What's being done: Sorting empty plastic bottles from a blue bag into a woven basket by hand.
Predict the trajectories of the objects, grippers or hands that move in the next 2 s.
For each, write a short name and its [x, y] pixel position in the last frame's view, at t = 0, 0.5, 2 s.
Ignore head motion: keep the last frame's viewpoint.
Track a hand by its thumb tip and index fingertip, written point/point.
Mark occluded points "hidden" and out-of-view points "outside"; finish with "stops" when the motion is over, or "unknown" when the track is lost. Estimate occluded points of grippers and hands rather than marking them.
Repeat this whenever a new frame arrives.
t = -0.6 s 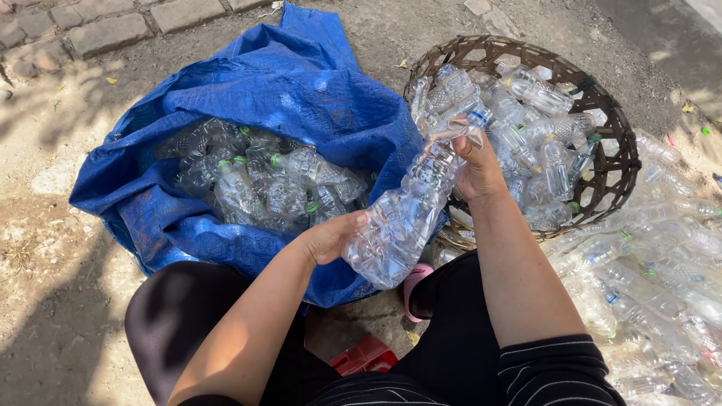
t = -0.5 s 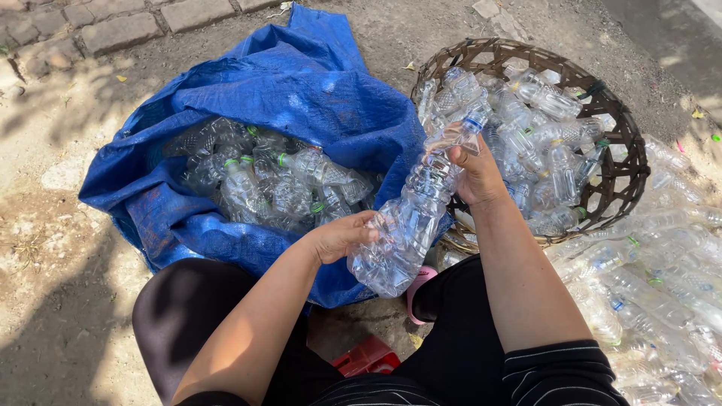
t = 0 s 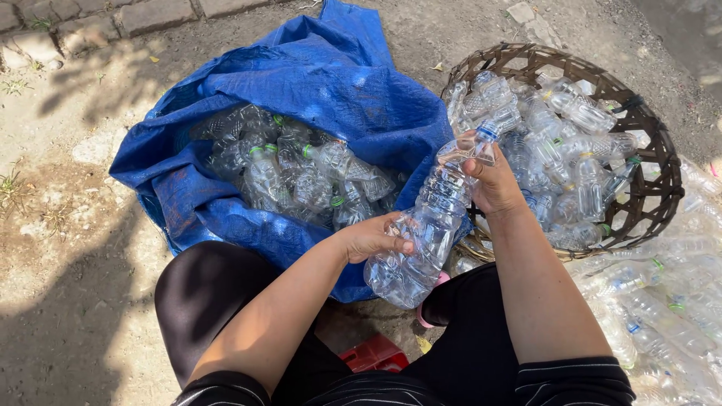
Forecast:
large crumpled clear plastic bottle with blue neck ring: [433, 220] [435, 212] [421, 184]
left hand: [412, 249]/[415, 225] [404, 232]/[402, 205] [424, 234]/[389, 185]
right hand: [463, 164]/[467, 135] [463, 160]/[476, 133] [414, 168]/[445, 145]

